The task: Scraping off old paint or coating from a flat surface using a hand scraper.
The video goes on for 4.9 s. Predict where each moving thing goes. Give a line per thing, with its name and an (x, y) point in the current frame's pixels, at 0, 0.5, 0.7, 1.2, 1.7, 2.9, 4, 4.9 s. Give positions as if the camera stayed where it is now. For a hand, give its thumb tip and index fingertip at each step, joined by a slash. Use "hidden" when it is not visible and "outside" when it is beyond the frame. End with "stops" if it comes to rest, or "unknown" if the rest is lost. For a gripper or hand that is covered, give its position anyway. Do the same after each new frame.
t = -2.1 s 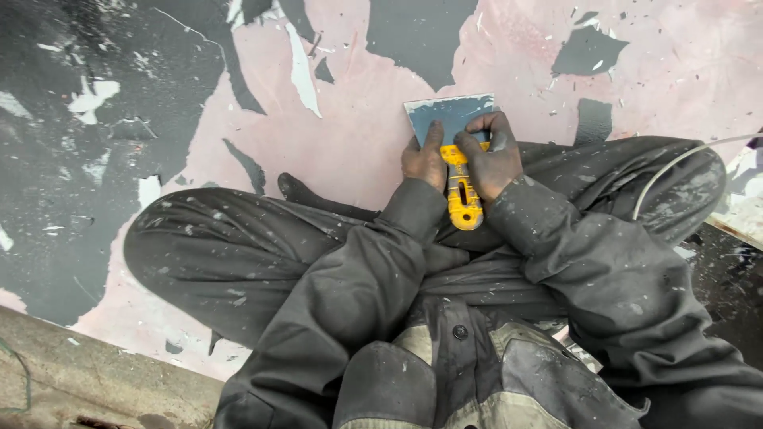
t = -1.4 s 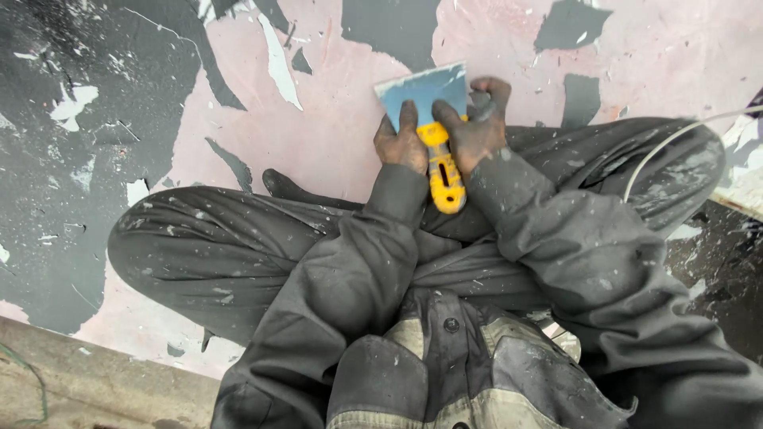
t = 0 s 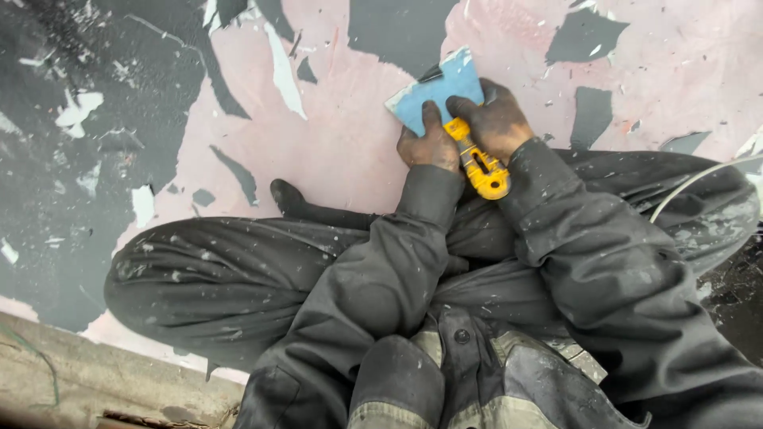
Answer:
paint scraper with yellow handle: (454, 124) (456, 108) (449, 114) (429, 100) (423, 159) (420, 162) (411, 122) (478, 69)
left hand: (429, 100)/(429, 98) (428, 90)/(426, 84) (424, 84)/(420, 82) (425, 62)/(420, 68) (405, 113)/(390, 127) (402, 118)/(383, 123) (397, 78)/(388, 84) (457, 10)/(415, 4)
right hand: (453, 100)/(458, 93) (450, 88)/(455, 77) (449, 90)/(454, 85) (446, 71)/(472, 70) (429, 133)/(431, 128) (423, 137)/(423, 133) (417, 89)/(434, 94) (495, 25)/(489, 18)

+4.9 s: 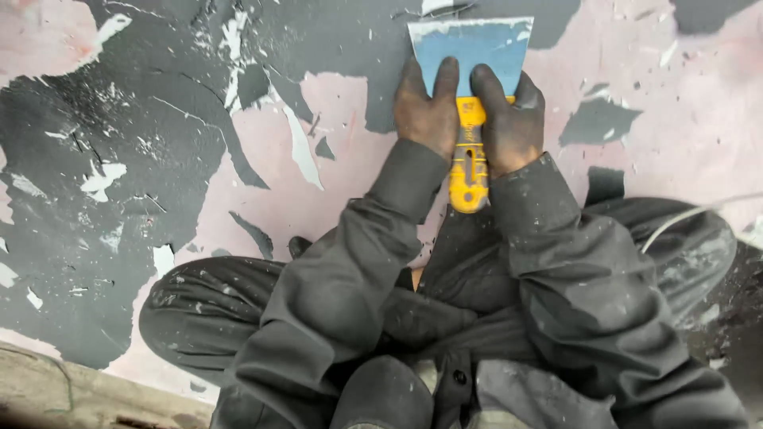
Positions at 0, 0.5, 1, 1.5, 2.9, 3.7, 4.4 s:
paint scraper with yellow handle: (470, 107) (389, 180) (391, 140) (392, 96) (468, 158) (471, 148) (429, 143)
left hand: (450, 57)/(414, 50) (372, 143)/(358, 144) (383, 102)/(369, 104) (388, 51)/(366, 57) (450, 137)/(447, 155) (451, 131)/(444, 149) (421, 113)/(405, 135)
right hand: (482, 72)/(478, 64) (394, 155)/(403, 161) (400, 118)/(404, 121) (406, 74)/(408, 77) (467, 117)/(492, 107) (461, 121)/(469, 125) (438, 113)/(439, 124)

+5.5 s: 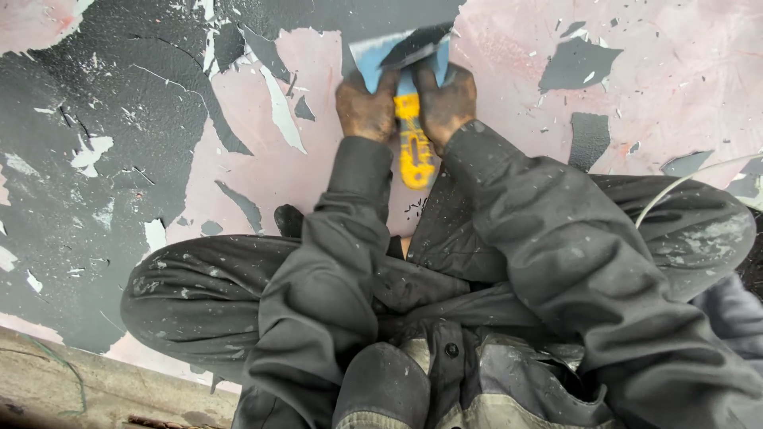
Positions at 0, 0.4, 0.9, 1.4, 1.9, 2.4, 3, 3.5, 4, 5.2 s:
paint scraper with yellow handle: (407, 102) (420, 88) (383, 178) (382, 144) (367, 101) (378, 163) (370, 155) (381, 95) (392, 189) (390, 150)
left hand: (394, 74)/(375, 85) (401, 50)/(381, 57) (363, 142)/(351, 158) (360, 112)/(351, 128) (351, 73)/(334, 85) (356, 121)/(341, 128) (356, 101)/(337, 115) (365, 27)/(347, 47) (366, 148)/(349, 150) (360, 89)/(366, 109)
right hand: (416, 71)/(429, 80) (426, 62)/(422, 30) (378, 155)/(395, 145) (376, 118)/(383, 110) (377, 93)/(374, 74) (377, 135)/(390, 124) (373, 131)/(382, 114) (386, 62)/(400, 63) (389, 165)/(398, 149) (398, 125)/(407, 113)

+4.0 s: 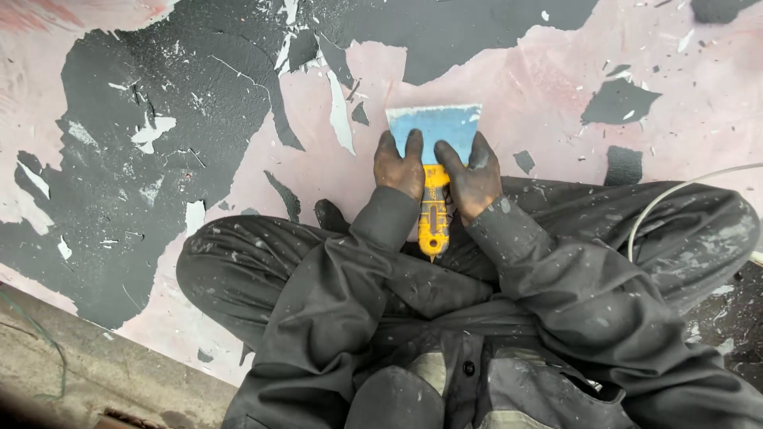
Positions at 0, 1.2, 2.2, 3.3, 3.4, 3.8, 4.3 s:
paint scraper with yellow handle: (435, 173) (437, 137) (413, 163) (414, 138) (412, 137) (449, 155) (477, 160)
left hand: (416, 131)/(397, 133) (418, 76)/(418, 97) (400, 103)/(395, 125) (408, 80)/(399, 96) (408, 81)/(401, 99) (431, 101)/(416, 107) (469, 124)/(463, 128)
right hand: (441, 146)/(449, 134) (452, 112)/(460, 103) (425, 139)/(435, 137) (429, 114)/(444, 118) (429, 113)/(440, 118) (459, 127)/(467, 113) (485, 145)/(493, 133)

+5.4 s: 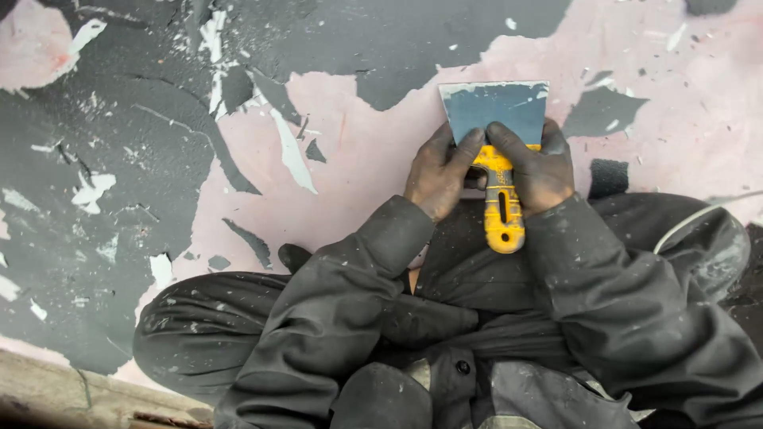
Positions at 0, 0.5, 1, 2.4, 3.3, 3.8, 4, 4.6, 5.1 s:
paint scraper with yellow handle: (497, 156) (498, 136) (458, 98) (445, 135) (352, 78) (256, 250) (259, 122) (307, 113) (314, 215)
left hand: (478, 134)/(481, 124) (469, 133)/(473, 135) (430, 99)/(442, 109) (407, 105)/(423, 100) (77, 346)/(79, 335) (240, 378)/(240, 329) (228, 378)/(241, 324) (304, 352)/(293, 317) (314, 314)/(314, 285)
right hand: (497, 126)/(509, 117) (500, 103)/(507, 97) (471, 70)/(485, 57) (441, 106)/(452, 81) (361, 84)/(368, 54) (250, 232)/(250, 217) (276, 130)/(268, 112) (323, 129)/(324, 105) (343, 241)/(335, 217)

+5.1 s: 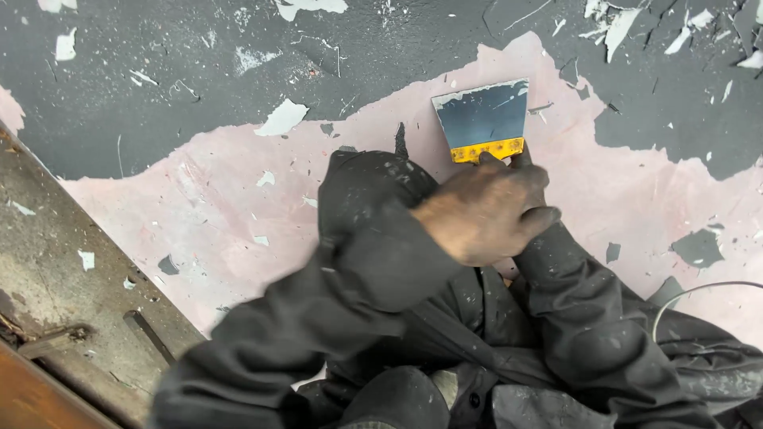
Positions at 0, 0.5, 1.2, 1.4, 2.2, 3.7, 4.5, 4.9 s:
paint scraper with yellow handle: (486, 145) (479, 140) (472, 121) (464, 102) (503, 109) (496, 114) (511, 129) (496, 102)
left hand: (552, 217)/(536, 195) (442, 158)/(468, 123) (457, 120)/(465, 72) (446, 94)/(406, 45) (421, 93)/(412, 49) (412, 123)/(371, 75) (406, 115)/(375, 68) (407, 113)/(375, 68)
right hand: (498, 184)/(499, 160) (474, 144)/(475, 137) (462, 122)/(469, 119) (461, 104)/(463, 99) (504, 117)/(501, 110) (494, 125)/(493, 125) (512, 134)/(501, 139) (490, 107)/(482, 109)

